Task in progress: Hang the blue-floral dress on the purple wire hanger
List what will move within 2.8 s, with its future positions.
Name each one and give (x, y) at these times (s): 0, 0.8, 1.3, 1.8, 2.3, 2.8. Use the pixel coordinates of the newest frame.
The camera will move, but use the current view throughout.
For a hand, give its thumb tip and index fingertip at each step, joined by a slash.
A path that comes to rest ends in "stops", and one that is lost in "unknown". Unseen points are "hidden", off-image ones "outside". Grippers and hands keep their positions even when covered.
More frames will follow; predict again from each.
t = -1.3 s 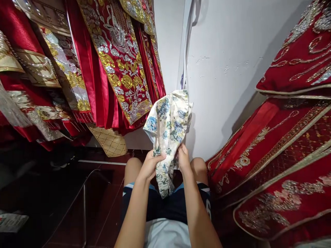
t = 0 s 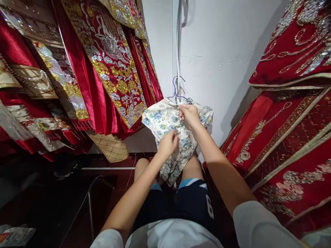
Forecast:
blue-floral white dress: (175, 131) (170, 132) (182, 147) (179, 173) (166, 154) (169, 147)
purple wire hanger: (176, 96) (170, 102) (175, 106) stops
left hand: (177, 137)/(179, 134) (134, 113)/(137, 111) (168, 142)/(170, 143) (183, 146)/(187, 147) (150, 142)/(144, 148) (152, 121)/(154, 124)
right hand: (178, 105)/(178, 110) (174, 131)/(176, 134) (192, 150)/(195, 156) (179, 155)/(177, 154) (180, 120)/(179, 119) (184, 121)/(188, 123)

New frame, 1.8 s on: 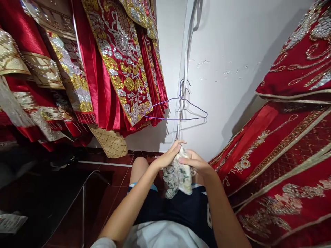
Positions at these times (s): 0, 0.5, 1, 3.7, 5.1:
blue-floral white dress: (178, 174) (166, 155) (169, 148) (173, 139) (173, 134)
purple wire hanger: (178, 108) (178, 108) (178, 108) (183, 97) (177, 105)
left hand: (184, 148)/(187, 149) (150, 141)/(144, 146) (154, 120)/(156, 123) (148, 115)/(158, 118) (173, 155)/(172, 148)
right hand: (179, 157)/(177, 155) (182, 122)/(181, 120) (186, 123)/(190, 125) (220, 113)/(216, 118) (181, 149)/(181, 157)

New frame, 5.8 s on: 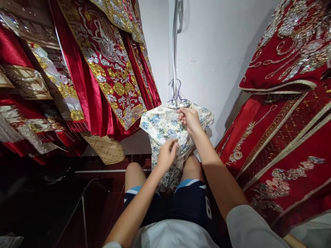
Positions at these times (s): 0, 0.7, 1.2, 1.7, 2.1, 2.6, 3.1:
blue-floral white dress: (172, 134) (170, 132) (178, 149) (176, 170) (176, 156) (169, 150) (175, 145)
purple wire hanger: (177, 99) (173, 104) (176, 108) (176, 108) (176, 108) (176, 108) (187, 105)
right hand: (180, 106)/(177, 111) (178, 133)/(178, 140) (189, 150)/(191, 156) unknown

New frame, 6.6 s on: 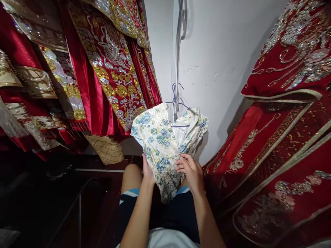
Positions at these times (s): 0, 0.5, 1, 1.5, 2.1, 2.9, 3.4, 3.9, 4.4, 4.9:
blue-floral white dress: (167, 146) (163, 142) (177, 141) (171, 139) (169, 142) (166, 142) (181, 152) (172, 174) (163, 155) (169, 149)
purple wire hanger: (177, 110) (177, 110) (177, 110) (177, 110) (177, 110) (168, 109) (173, 112) (173, 112) (173, 112) (186, 112)
right hand: (180, 156)/(180, 156) (174, 153)/(174, 160) (169, 145)/(172, 149) (179, 112)/(178, 113) (172, 119)/(176, 124) (172, 141)/(172, 145) (192, 157)/(194, 164) (173, 153)/(170, 153) (179, 123)/(177, 119) (189, 127)/(191, 128)

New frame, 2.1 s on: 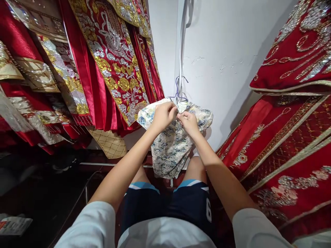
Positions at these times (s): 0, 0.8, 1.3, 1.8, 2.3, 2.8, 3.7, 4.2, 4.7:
blue-floral white dress: (173, 138) (169, 138) (184, 147) (176, 168) (166, 151) (172, 145) (176, 138) (176, 136) (176, 135)
purple wire hanger: (177, 96) (172, 104) (176, 107) (176, 107) (176, 107) (190, 107) (182, 103) (176, 97) (178, 97)
right hand: (175, 114)/(179, 119) (175, 137)/(175, 140) (195, 153)/(197, 159) (177, 148)/(173, 148) (182, 119)/(180, 115) (192, 122)/(194, 124) (208, 112)/(209, 112) unknown

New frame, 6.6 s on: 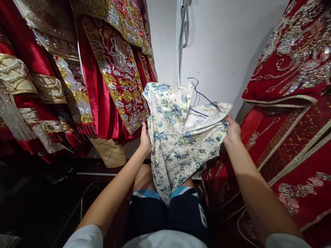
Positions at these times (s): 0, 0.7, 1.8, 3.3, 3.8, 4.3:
blue-floral white dress: (178, 138) (171, 145) (176, 142) (170, 143) (190, 153) (177, 166)
purple wire hanger: (199, 102) (181, 114) (181, 114) (172, 113) (173, 116) (173, 116)
left hand: (144, 122)/(155, 123) (161, 152)/(158, 150) (179, 157)/(180, 157) unknown
right hand: (226, 113)/(223, 116) (184, 149)/(181, 155) (179, 153)/(181, 160) (174, 145)/(175, 150) (195, 158)/(199, 165) (177, 145)/(174, 141)

